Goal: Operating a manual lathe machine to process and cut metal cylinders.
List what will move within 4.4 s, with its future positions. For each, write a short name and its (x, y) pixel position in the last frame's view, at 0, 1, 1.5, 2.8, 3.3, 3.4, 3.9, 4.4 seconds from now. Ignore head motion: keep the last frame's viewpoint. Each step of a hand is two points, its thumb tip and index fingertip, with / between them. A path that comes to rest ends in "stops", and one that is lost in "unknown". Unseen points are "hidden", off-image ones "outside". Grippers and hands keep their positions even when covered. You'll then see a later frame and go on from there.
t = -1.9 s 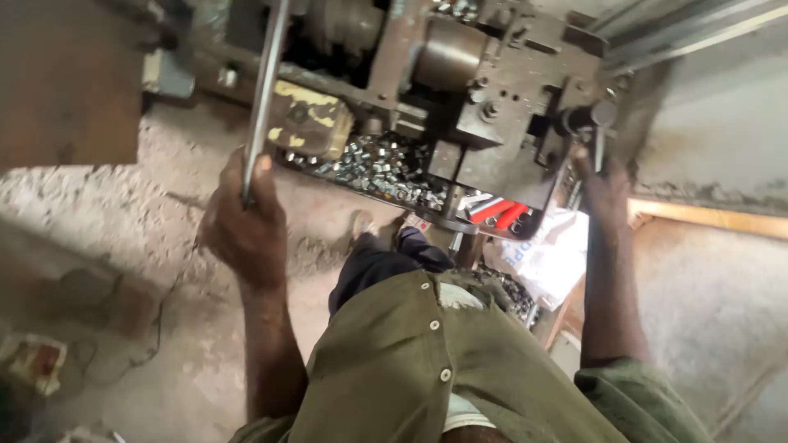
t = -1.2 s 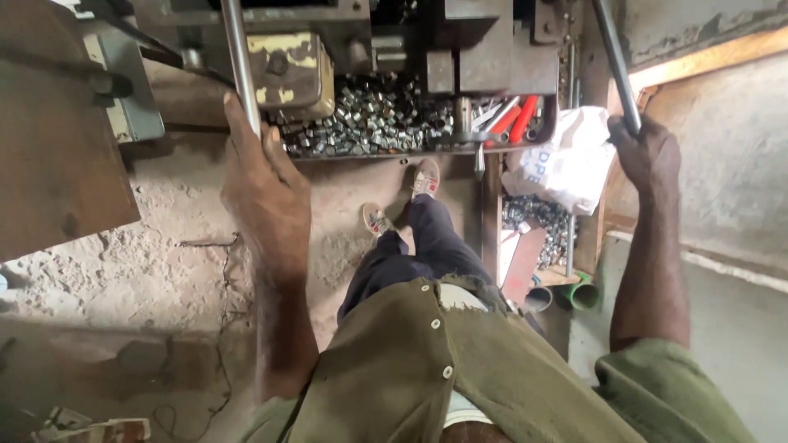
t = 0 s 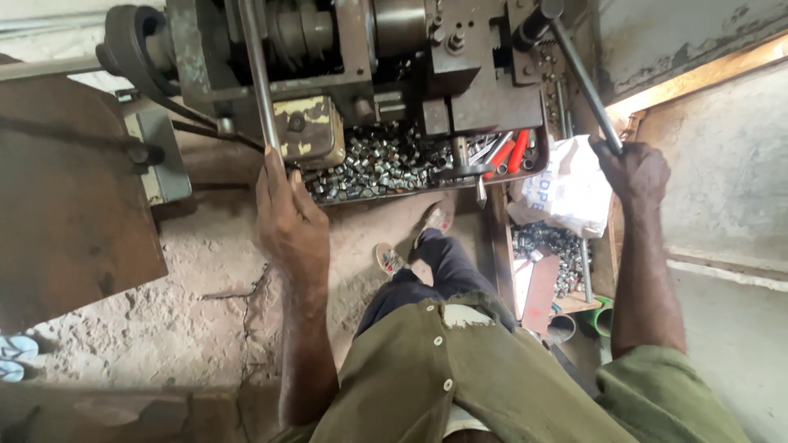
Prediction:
long steel lever with red thread: (259, 74) (247, 25) stops
dark feed lever with round hub: (586, 86) (581, 72) (577, 71) (592, 73) stops
left hand: (293, 179)/(267, 151) (394, 105)/(389, 73) (395, 58)/(397, 47) (351, 334)/(343, 319) unknown
right hand: (592, 142)/(612, 159) (580, 136)/(594, 148) (582, 134)/(590, 149) (524, 171)/(527, 147) (496, 252)/(497, 245) (493, 255)/(492, 251) (481, 199)/(457, 228) outside

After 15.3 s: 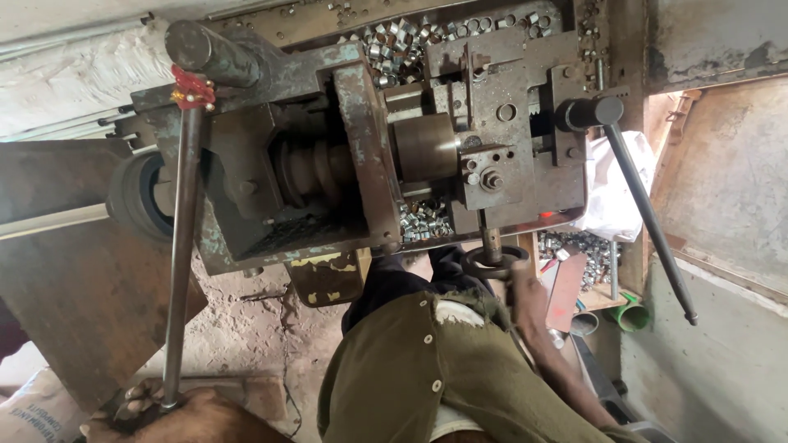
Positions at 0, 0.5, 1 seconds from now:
right hand: (512, 265)/(503, 280) (499, 286)/(488, 285) (487, 281)/(489, 278)

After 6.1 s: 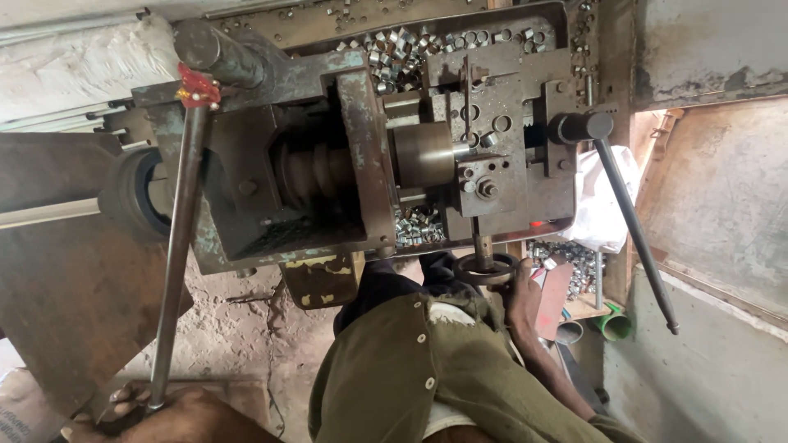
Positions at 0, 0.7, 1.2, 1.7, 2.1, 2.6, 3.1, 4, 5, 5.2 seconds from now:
left hand: (116, 420)/(79, 423) (113, 408)/(75, 416) (106, 408)/(72, 426) (110, 409)/(76, 408) (113, 410)/(75, 420) (105, 407)/(72, 419) (119, 421)/(99, 409) (80, 434)/(93, 399) (131, 409)/(84, 413) (130, 402)/(82, 415)
right hand: (530, 264)/(500, 274) (483, 277)/(473, 283) (478, 286)/(469, 278) (494, 281)/(485, 277) (487, 280)/(481, 278) (535, 256)/(518, 278) (467, 271)/(465, 272) (495, 282)/(486, 271) (539, 258)/(532, 291) (531, 262)/(519, 287)

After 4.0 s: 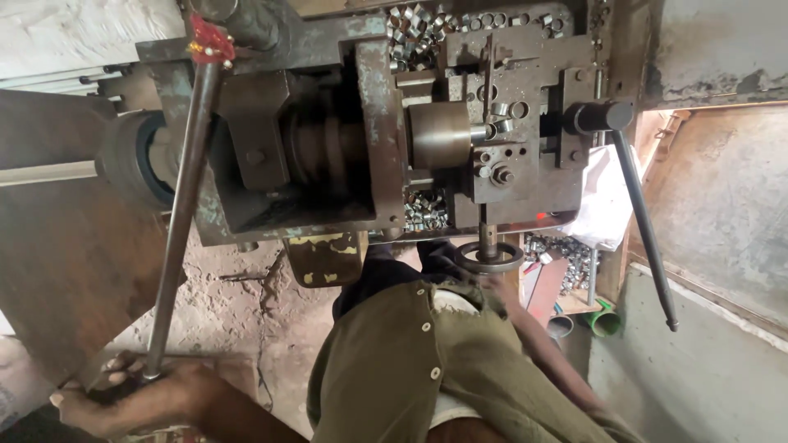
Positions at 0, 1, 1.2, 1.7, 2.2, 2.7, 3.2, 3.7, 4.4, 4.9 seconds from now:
left hand: (63, 405)/(78, 370) (118, 382)/(68, 384) (118, 375)/(67, 386) (107, 374)/(72, 383) (122, 365)/(89, 379) (126, 386)/(77, 397) (122, 384)/(77, 383) (113, 389)/(81, 376) (133, 366)/(96, 388) (98, 398)/(76, 381)
right hand: (493, 274)/(484, 263) (539, 253)/(529, 285) (532, 256)/(517, 281) (503, 275)/(495, 274) (484, 259)/(476, 253) (478, 272)/(474, 268) (540, 256)/(524, 278) (462, 266)/(462, 262) (474, 267)/(471, 262) (471, 281)/(469, 262)

